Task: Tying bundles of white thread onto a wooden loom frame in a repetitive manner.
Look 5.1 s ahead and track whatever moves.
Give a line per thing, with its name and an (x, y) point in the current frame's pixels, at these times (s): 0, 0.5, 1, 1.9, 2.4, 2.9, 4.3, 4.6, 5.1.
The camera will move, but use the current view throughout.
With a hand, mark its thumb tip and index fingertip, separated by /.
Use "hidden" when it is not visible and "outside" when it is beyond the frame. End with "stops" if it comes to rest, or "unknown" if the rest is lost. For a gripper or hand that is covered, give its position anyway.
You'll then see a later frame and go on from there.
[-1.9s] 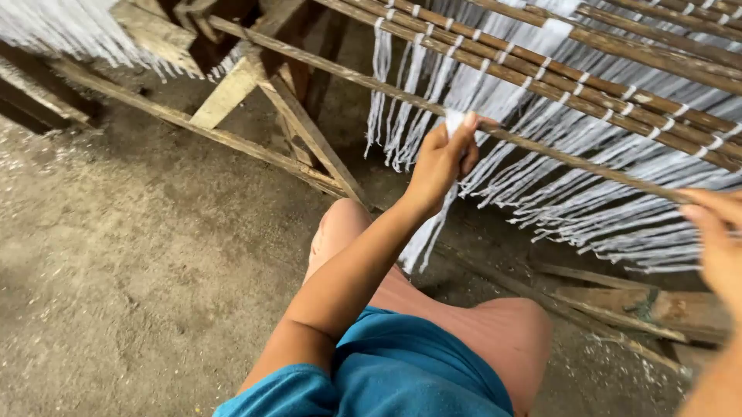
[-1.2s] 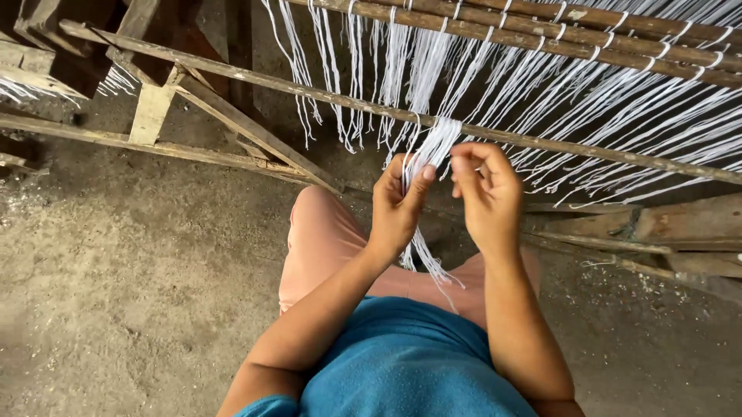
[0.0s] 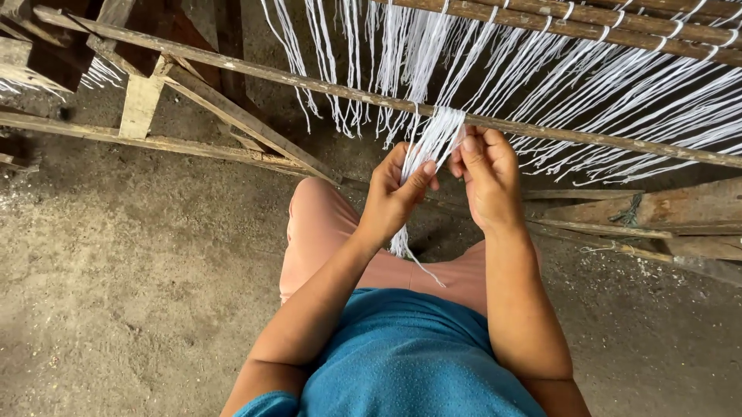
bundle of white threads: (431, 144) (390, 119) (408, 135) (381, 127) (338, 122) (341, 128) (377, 122) stops
left hand: (433, 164)/(433, 167) (386, 134)/(396, 141) (445, 178)/(435, 174) (382, 143)/(391, 159) (343, 140)/(344, 157) (351, 150)/(354, 159) (377, 153)/(390, 147) (362, 145)/(377, 144) (393, 150)/(383, 147)
right hand: (466, 142)/(461, 134) (469, 146)/(465, 129) (463, 123)/(449, 118) (459, 129)/(431, 137) outside outside (397, 114)/(396, 117) (430, 113)/(428, 112) (399, 134)/(395, 121)

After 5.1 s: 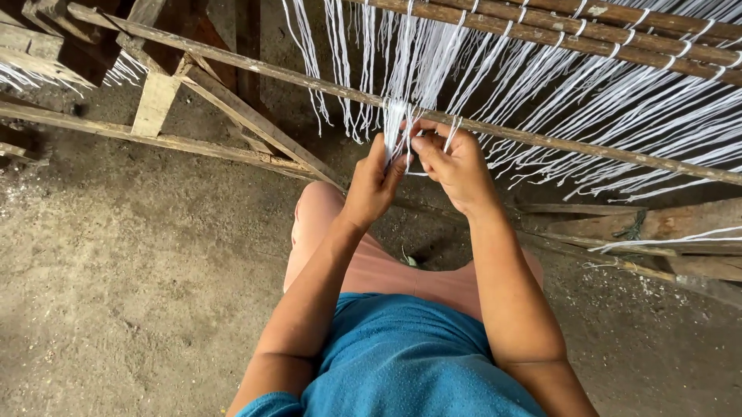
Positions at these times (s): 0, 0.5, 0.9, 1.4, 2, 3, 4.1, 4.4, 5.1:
bundle of white threads: (395, 127) (393, 131) (394, 129) (370, 125) (350, 127) (391, 125) (369, 120) stops
left hand: (410, 159)/(400, 155) (416, 168)/(411, 146) (420, 177)/(412, 155) (375, 148)/(396, 142) (369, 144)/(379, 143) (385, 148)/(396, 153) (374, 138)/(383, 145) (376, 139)/(384, 145) (378, 143)/(386, 149)
right hand: (416, 143)/(413, 130) (432, 133)/(432, 122) (449, 133)/(452, 127) (582, 150)/(561, 160) outside (406, 127)/(407, 116) (618, 169)/(594, 174) (700, 189)/(669, 193) outside/(682, 183)

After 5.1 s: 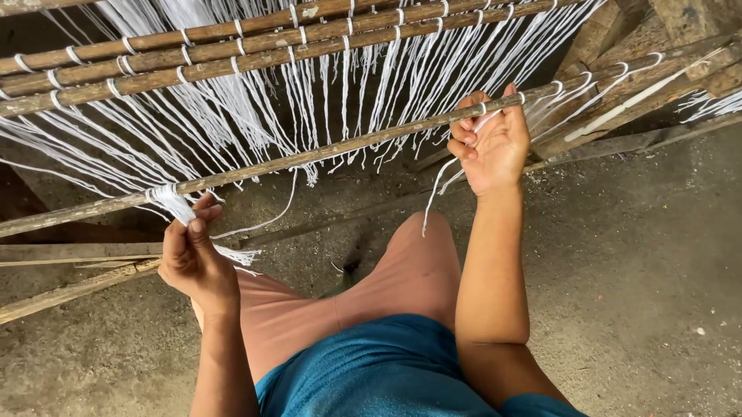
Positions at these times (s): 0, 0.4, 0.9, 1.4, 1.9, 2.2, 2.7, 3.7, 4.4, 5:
bundle of white threads: (174, 204) (189, 200) (186, 192) (180, 200) (179, 199) (183, 200) (182, 198) (165, 201) (174, 196) (173, 198)
left hand: (192, 218)/(208, 217) (206, 217)/(217, 215) (194, 218)/(205, 201) (187, 225)/(200, 216) (182, 225)/(196, 214) (208, 219)/(214, 214) (208, 221)/(223, 221) (196, 216)/(211, 199) (189, 224)/(193, 209) (184, 228)/(189, 216)
right hand: (515, 90)/(473, 111) (378, 174)/(373, 190) (327, 247)/(335, 247) (199, 190)/(197, 191) (202, 186)/(203, 187) (242, 169)/(241, 170) (240, 186)/(239, 184) (400, 127)/(377, 150) (349, 191)/(347, 207) (176, 213)/(180, 208)

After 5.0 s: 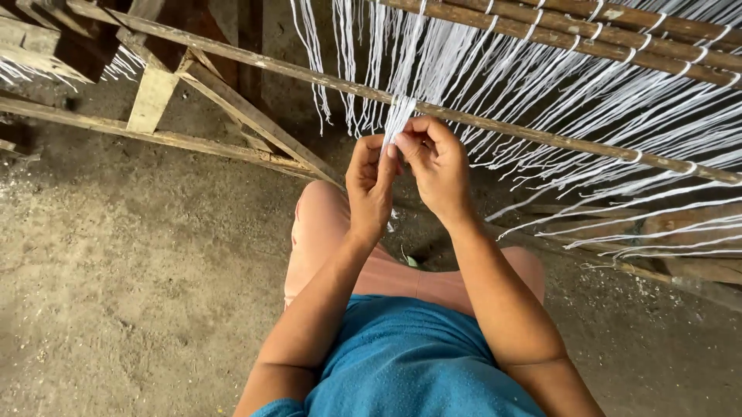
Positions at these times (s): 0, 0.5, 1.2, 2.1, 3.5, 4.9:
bundle of white threads: (398, 120) (397, 116) (378, 118) (384, 118) (366, 101) (348, 95)
left hand: (392, 148)/(397, 141) (391, 141)/(399, 142) (386, 137)/(393, 136) (381, 140)/(389, 135) (340, 115)/(351, 114) (346, 109)/(355, 113)
right hand: (393, 133)/(395, 131) (448, 133)/(439, 130) (510, 133)/(492, 132) (421, 207)/(422, 219) (440, 114)/(440, 121) (428, 144)/(404, 149)

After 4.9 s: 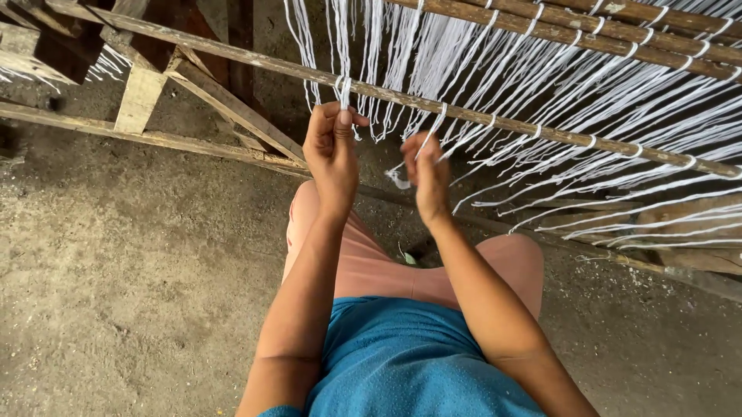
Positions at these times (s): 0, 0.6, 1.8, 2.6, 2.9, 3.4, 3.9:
speckled wooden rod: (475, 117) (475, 117) (475, 117) (475, 117) (475, 117) (475, 117) (532, 105)
bundle of white threads: (344, 95) (358, 104) (306, 81) (297, 74) (302, 73) (449, 152) (490, 135)
left hand: (344, 112)/(354, 115) (327, 122)/(337, 120) (281, 95)/(289, 92) (269, 82)/(281, 80) (292, 83)/(302, 83) (219, 88)/(200, 107) (209, 25)/(221, 44)
right hand: (428, 145)/(402, 150) (366, 189)/(361, 200) (386, 95)/(351, 104) (388, 98)/(350, 122) (349, 150)/(347, 165) (461, 268)/(450, 245) outside

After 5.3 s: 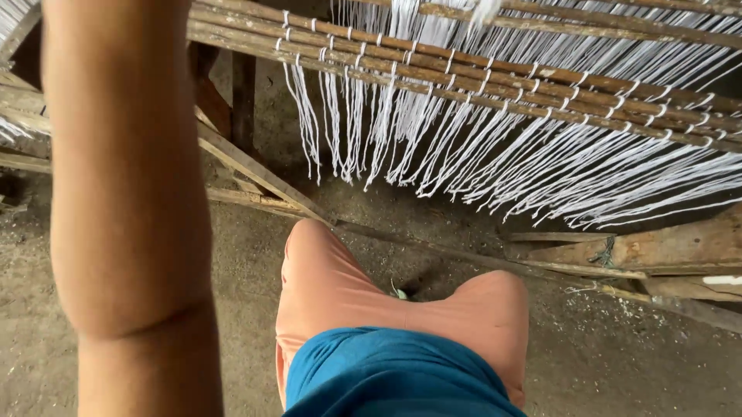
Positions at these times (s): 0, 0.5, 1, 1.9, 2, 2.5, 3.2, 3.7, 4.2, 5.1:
smooth brown wooden rod: (510, 5) (455, 108) (446, 140) (469, 167) stops
bundle of white threads: (485, 12) (449, 198) (429, 143) (431, 183) (433, 182) (429, 176) (430, 181) (388, 168) (337, 166) (327, 171)
left hand: (434, 15)/(406, 8) (460, 127)/(493, 151) (434, 162)/(416, 181) (443, 199)/(445, 200) (443, 200)/(444, 200) (435, 196)/(437, 190) (435, 202)/(438, 197) (426, 184)/(423, 181) (369, 176)/(369, 179) (357, 185)/(357, 173)

